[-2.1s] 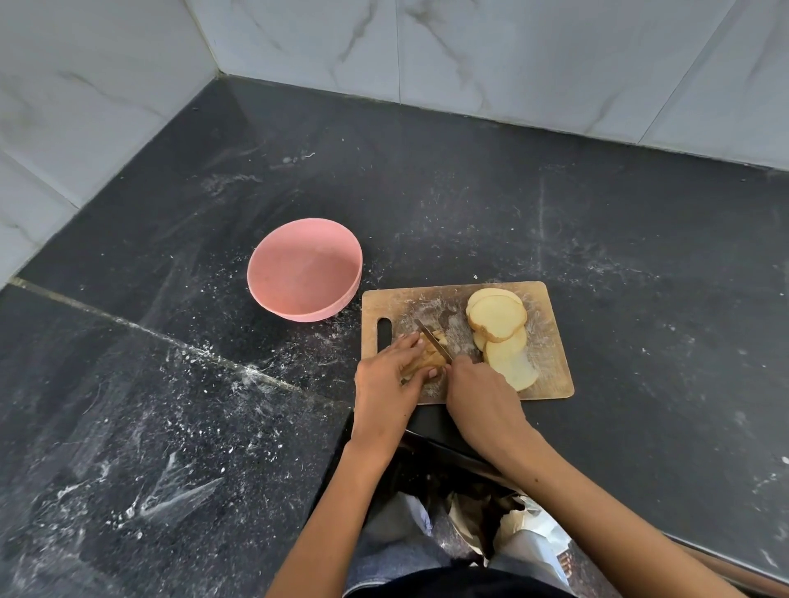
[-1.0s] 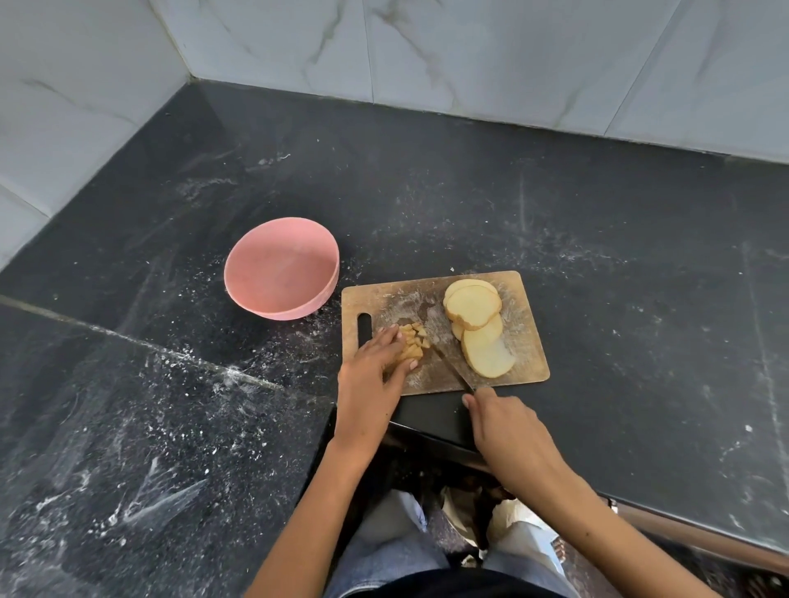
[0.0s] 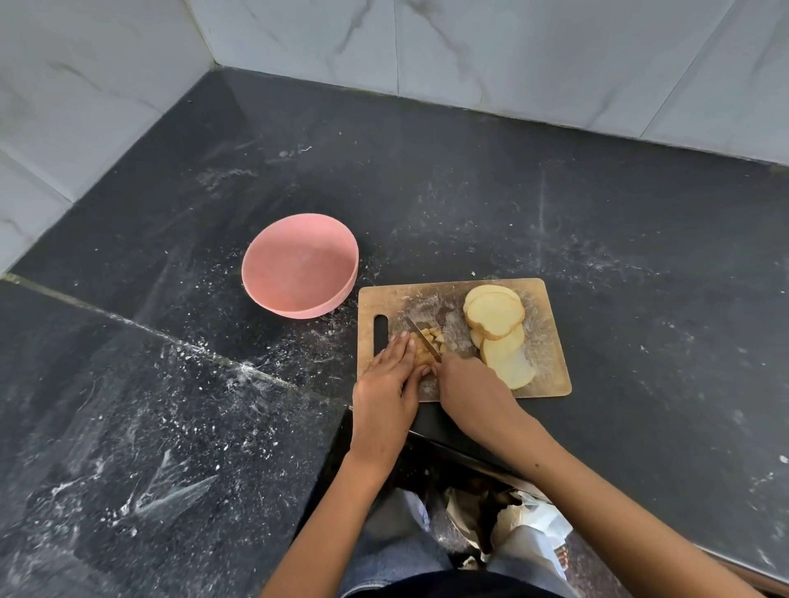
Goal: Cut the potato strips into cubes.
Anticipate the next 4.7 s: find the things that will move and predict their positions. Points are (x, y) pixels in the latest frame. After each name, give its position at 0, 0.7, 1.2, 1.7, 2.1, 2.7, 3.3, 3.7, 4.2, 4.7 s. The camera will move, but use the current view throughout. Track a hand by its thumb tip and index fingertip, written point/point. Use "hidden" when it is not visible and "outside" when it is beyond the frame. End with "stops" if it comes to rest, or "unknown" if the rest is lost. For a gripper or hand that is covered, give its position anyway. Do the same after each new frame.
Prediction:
small knife with yellow handle: (428, 344) (463, 381) (439, 357) (418, 345) (424, 353) (454, 396) (459, 379) (437, 361) (419, 353) (419, 351)
right hand: (436, 357)/(442, 359) (468, 399)/(481, 418) (443, 370)/(455, 395) (440, 366)/(439, 364) (447, 377)/(446, 371) (466, 416)/(476, 430) (470, 398)/(484, 417) (445, 377)/(455, 398) (434, 371)/(437, 374) (435, 374)/(438, 373)

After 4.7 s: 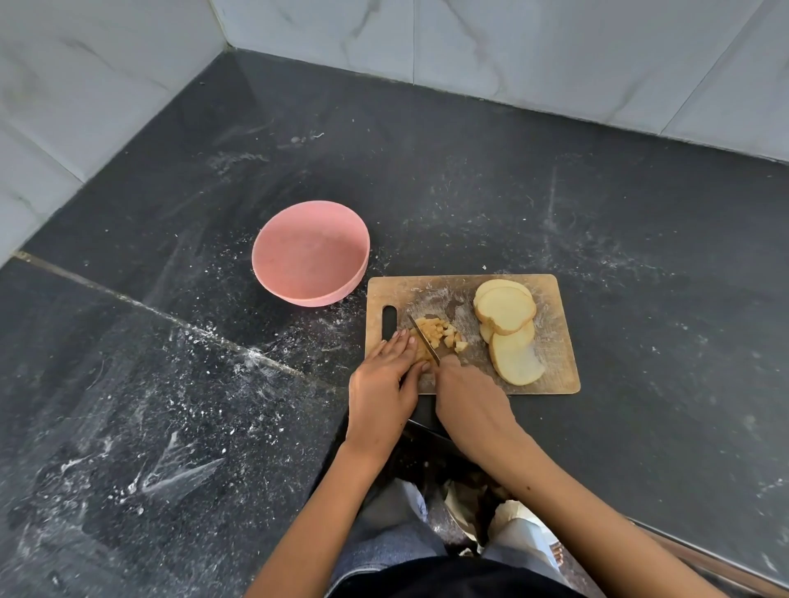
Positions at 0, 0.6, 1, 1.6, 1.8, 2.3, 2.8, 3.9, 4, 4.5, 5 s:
small knife with yellow handle: (427, 343) (436, 357) (448, 384) (454, 362) (443, 356) (442, 355) (436, 349) (434, 342) (430, 337) (437, 347) (448, 370)
right hand: (443, 366)/(445, 366) (450, 380)/(453, 383) (456, 402)/(465, 409) (458, 380)/(471, 406) (449, 375)/(458, 392) (449, 374)/(459, 394) (444, 364)/(453, 377) (456, 365)/(456, 361) (453, 361)/(452, 357) (449, 366)/(453, 370) (464, 392)/(464, 391)

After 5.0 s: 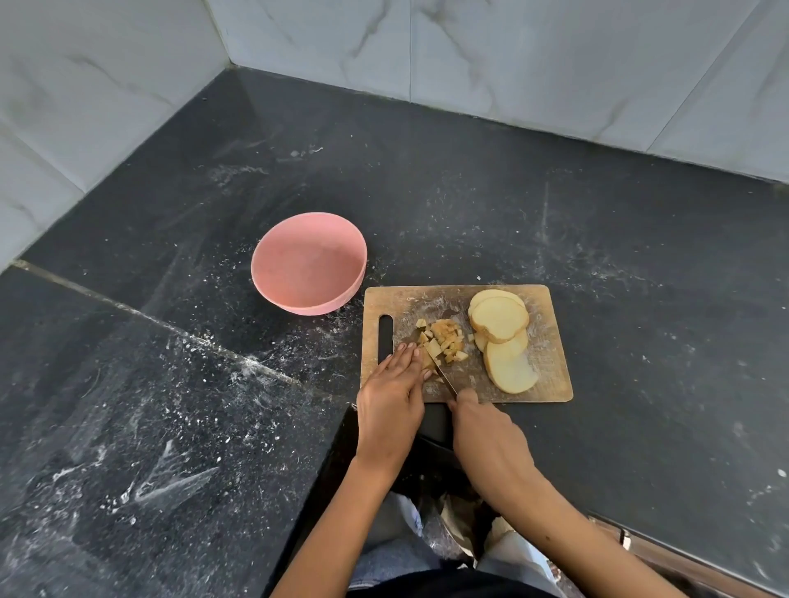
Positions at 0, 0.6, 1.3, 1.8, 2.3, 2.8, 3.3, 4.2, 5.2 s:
small knife with yellow handle: (444, 379) (462, 400) (444, 361) (440, 360) (439, 359) (433, 360) (433, 361) (454, 395) (431, 364)
right hand: (459, 400)/(459, 400) (474, 419)/(485, 435) (453, 380)/(466, 400) (449, 375)/(457, 389) (447, 371)/(455, 385) (441, 373)/(449, 381) (451, 383)/(452, 381) (466, 412)/(478, 426) (439, 377)/(450, 390)

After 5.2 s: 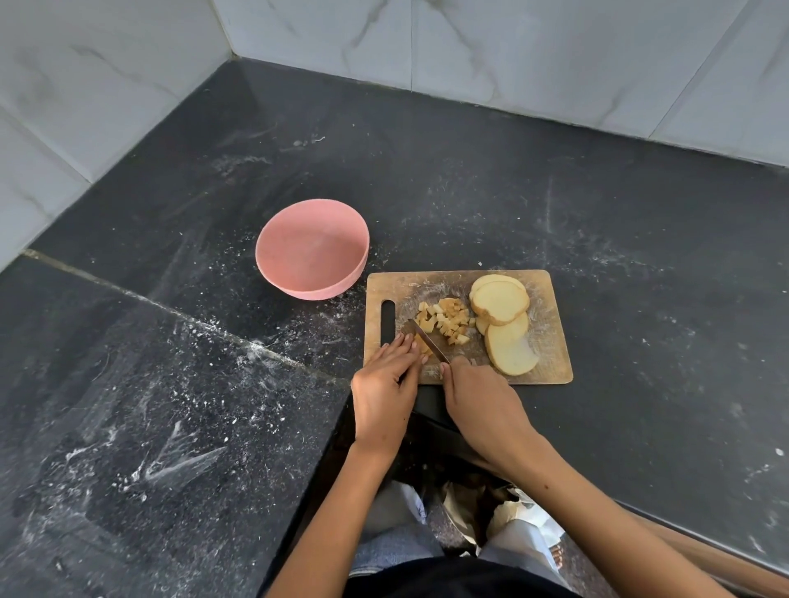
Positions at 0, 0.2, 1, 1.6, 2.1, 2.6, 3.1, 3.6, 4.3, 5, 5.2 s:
small knife with yellow handle: (433, 346) (431, 345) (439, 359) (456, 364) (472, 334) (456, 297) (431, 349) (424, 344) (449, 375) (438, 358) (433, 357)
right hand: (441, 358)/(451, 372) (445, 358)/(451, 364) (448, 369)/(457, 377) (468, 372)/(479, 385) (467, 371)/(495, 376) (447, 338)/(463, 337) (442, 365)/(456, 383) (441, 363)/(448, 370) (462, 392)/(476, 407) (446, 371)/(460, 394) (442, 371)/(456, 390)

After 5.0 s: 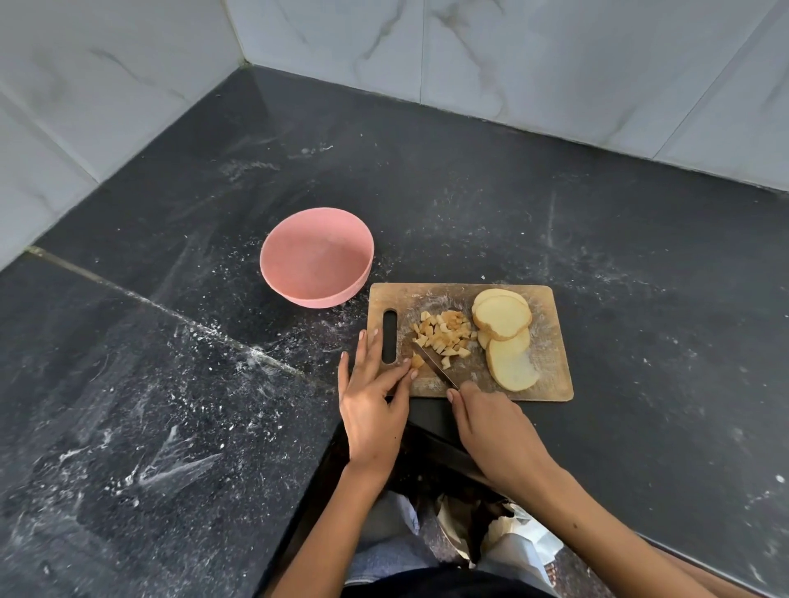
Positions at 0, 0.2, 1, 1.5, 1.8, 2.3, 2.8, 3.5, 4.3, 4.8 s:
small knife with yellow handle: (439, 371) (434, 370) (447, 387) (476, 365) (481, 340) (430, 295) (452, 284) (507, 291) (519, 266) (525, 262)
bunch of potato strips and cubes: (441, 337) (439, 337) (440, 336) (437, 338) (441, 337) (426, 327) (432, 326) (437, 322) (445, 321) (450, 319)
left hand: (410, 369)/(410, 360) (413, 368)/(411, 360) (409, 366)/(411, 362) (426, 362)/(426, 308) (423, 349)/(432, 318) (408, 345)/(414, 313) (412, 340)/(416, 317) (444, 362)/(440, 329) (468, 320)/(468, 317) (450, 302)/(457, 295)
right hand: (446, 385)/(460, 408) (442, 385)/(456, 404) (459, 403)/(471, 417) (469, 385)/(496, 393) (474, 374)/(497, 372) (445, 343)/(441, 332) (461, 327)/(462, 327) (490, 338)/(512, 340) (474, 313)/(513, 308) (487, 321)/(519, 305)

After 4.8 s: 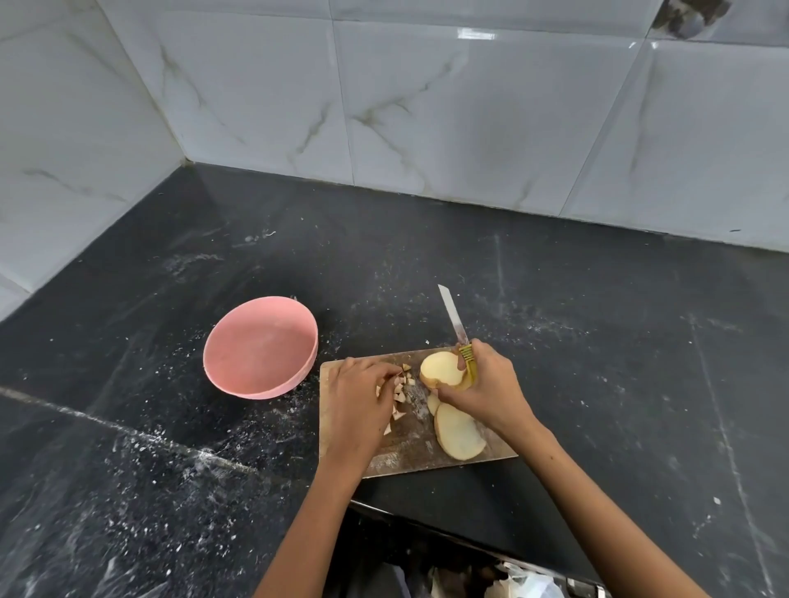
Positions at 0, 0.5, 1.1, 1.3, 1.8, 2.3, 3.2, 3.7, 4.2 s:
small knife with yellow handle: (459, 328) (432, 349) (470, 368) (474, 358) (486, 363) (464, 400) (455, 428) (449, 429) (489, 468)
bunch of potato strips and cubes: (401, 388) (392, 389) (382, 391) stops
round potato slice: (443, 370) (426, 393) (402, 397) (402, 408) (420, 444) (428, 434) (426, 432) stops
oval potato slice: (459, 432) (459, 432) (465, 420) (470, 410) (477, 403) stops
left hand: (396, 374)/(402, 366) (425, 424)/(425, 393) (387, 410)/(385, 401) (382, 421)/(380, 408) (410, 457)/(408, 449) (445, 467)/(428, 438) (440, 457)/(424, 440) stops
right hand: (433, 388)/(460, 368) (423, 419)/(435, 377) (440, 435)/(474, 391) (450, 421)/(478, 395) (464, 413)/(483, 392) (479, 427)/(494, 454) (464, 439)/(475, 459) (464, 450)/(473, 461) (504, 483)/(524, 501)

